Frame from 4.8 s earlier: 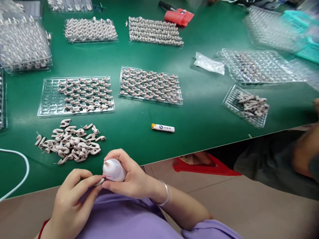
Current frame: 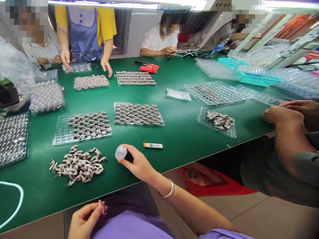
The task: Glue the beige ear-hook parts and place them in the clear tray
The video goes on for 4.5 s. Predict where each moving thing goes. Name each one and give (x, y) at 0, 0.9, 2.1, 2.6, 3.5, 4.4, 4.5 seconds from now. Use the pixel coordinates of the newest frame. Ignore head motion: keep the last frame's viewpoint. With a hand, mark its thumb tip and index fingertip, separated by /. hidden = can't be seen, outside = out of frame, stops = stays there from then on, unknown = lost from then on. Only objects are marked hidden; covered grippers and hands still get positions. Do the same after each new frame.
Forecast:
beige ear-hook part: (102, 206) (104, 206) (102, 200) (83, 150) (72, 134) hidden hidden
left hand: (102, 206)/(105, 206) (106, 203)/(107, 209) (100, 206)/(103, 201) (83, 150)/(83, 149) (72, 134)/(72, 135) (76, 146)/(75, 146) (78, 150)/(77, 149)
right hand: (120, 159)/(120, 147) (106, 204)/(107, 205) (122, 186)/(124, 186) (120, 160)/(119, 151) (122, 160)/(121, 150) (123, 161)/(119, 151) (121, 166)/(120, 154)

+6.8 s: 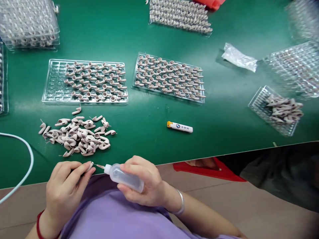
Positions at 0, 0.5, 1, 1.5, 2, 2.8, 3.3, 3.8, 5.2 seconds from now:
small translucent glue bottle: (125, 177) (126, 178) (109, 197) (106, 193) (106, 193) (137, 161) (138, 157) (139, 156) (124, 164)
beige ear-hook part: (90, 166) (89, 166) (96, 184) (98, 179) (98, 179) (72, 118) (63, 90) hidden hidden
beige ear-hook part: (77, 110) (77, 110) (77, 110) (77, 110) (77, 110) (77, 110) (77, 110) (76, 109) (96, 174)
left hand: (88, 168)/(90, 165) (87, 168)/(91, 164) (100, 188)/(102, 188) (103, 184)/(103, 186) (103, 182)/(103, 184) (69, 122)/(70, 114) (54, 82)/(64, 88) (81, 109)/(72, 113) (96, 177)/(97, 175)
right hand: (122, 185)/(120, 169) (124, 186)/(123, 169) (108, 192)/(102, 184) (109, 186)/(105, 183) (109, 187)/(103, 182) (122, 164)/(131, 153) (123, 160)/(133, 149) (123, 159)/(133, 148) (111, 181)/(113, 158)

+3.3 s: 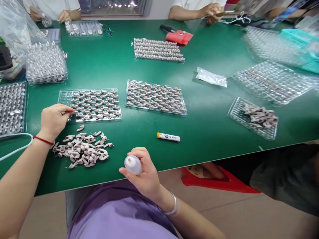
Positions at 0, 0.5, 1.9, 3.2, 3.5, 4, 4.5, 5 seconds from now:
small translucent glue bottle: (133, 165) (134, 164) (122, 171) (120, 173) (123, 181) (123, 183) (123, 183) (120, 194)
beige ear-hook part: (80, 128) (82, 127) (99, 181) (96, 178) (93, 175) (94, 175) (94, 176) (100, 191)
left hand: (68, 109)/(74, 111) (86, 126)/(79, 130) (99, 184)/(100, 183) (93, 183)/(99, 177) (91, 179)/(95, 173) (91, 180)/(95, 172) (91, 180)/(94, 173) (99, 198)/(102, 193)
right hand: (122, 167)/(128, 158) (122, 167)/(129, 157) (112, 186)/(113, 166) (113, 188)/(115, 162) (118, 191)/(117, 172) (119, 192)/(117, 172) (119, 191)/(118, 174) (118, 192)/(115, 182)

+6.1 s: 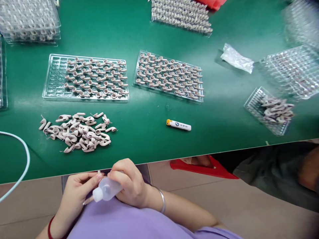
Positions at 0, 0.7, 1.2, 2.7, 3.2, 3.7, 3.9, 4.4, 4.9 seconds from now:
small translucent glue bottle: (108, 189) (138, 159) (147, 145) (128, 161) (125, 165) (119, 175) (121, 174) (127, 158) (127, 172)
beige ear-hook part: (100, 175) (97, 174) (63, 107) hidden hidden hidden hidden hidden hidden
beige ear-hook part: hidden hidden hidden (88, 155) (94, 168) (103, 185) (105, 185) (91, 164) (90, 163)
left hand: (103, 176)/(104, 179) (96, 180)/(97, 179) (63, 108)/(66, 108) (82, 162)/(87, 157) (90, 170)/(94, 167) (97, 183)/(105, 184) (97, 183)/(107, 183) (88, 167)/(92, 163) (88, 166)/(92, 160)
right hand: (111, 180)/(107, 179) (123, 171)/(132, 154) (130, 154)/(140, 141) (122, 173)/(130, 153) (120, 178)/(123, 155) (113, 193)/(114, 165) (112, 194)/(116, 165) (121, 174)/(125, 150) (122, 182)/(122, 163)

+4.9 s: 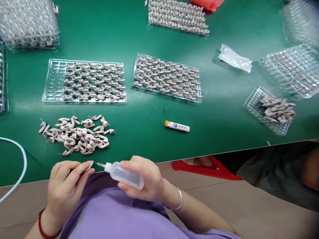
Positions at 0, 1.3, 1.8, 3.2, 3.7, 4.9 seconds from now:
small translucent glue bottle: (125, 175) (113, 197) (110, 191) (139, 163) (139, 157) (138, 155)
beige ear-hook part: (89, 165) (99, 184) (99, 177) (92, 173) (48, 96) hidden
left hand: (87, 168)/(91, 163) (100, 187)/(101, 189) (103, 178)/(104, 182) (92, 180)/(93, 175) (45, 94)/(49, 96) (82, 110)/(81, 107)
right hand: (121, 185)/(119, 165) (110, 186)/(109, 184) (111, 179)/(107, 180) (122, 173)/(132, 159) (123, 166)/(130, 153) (123, 165)/(130, 151)

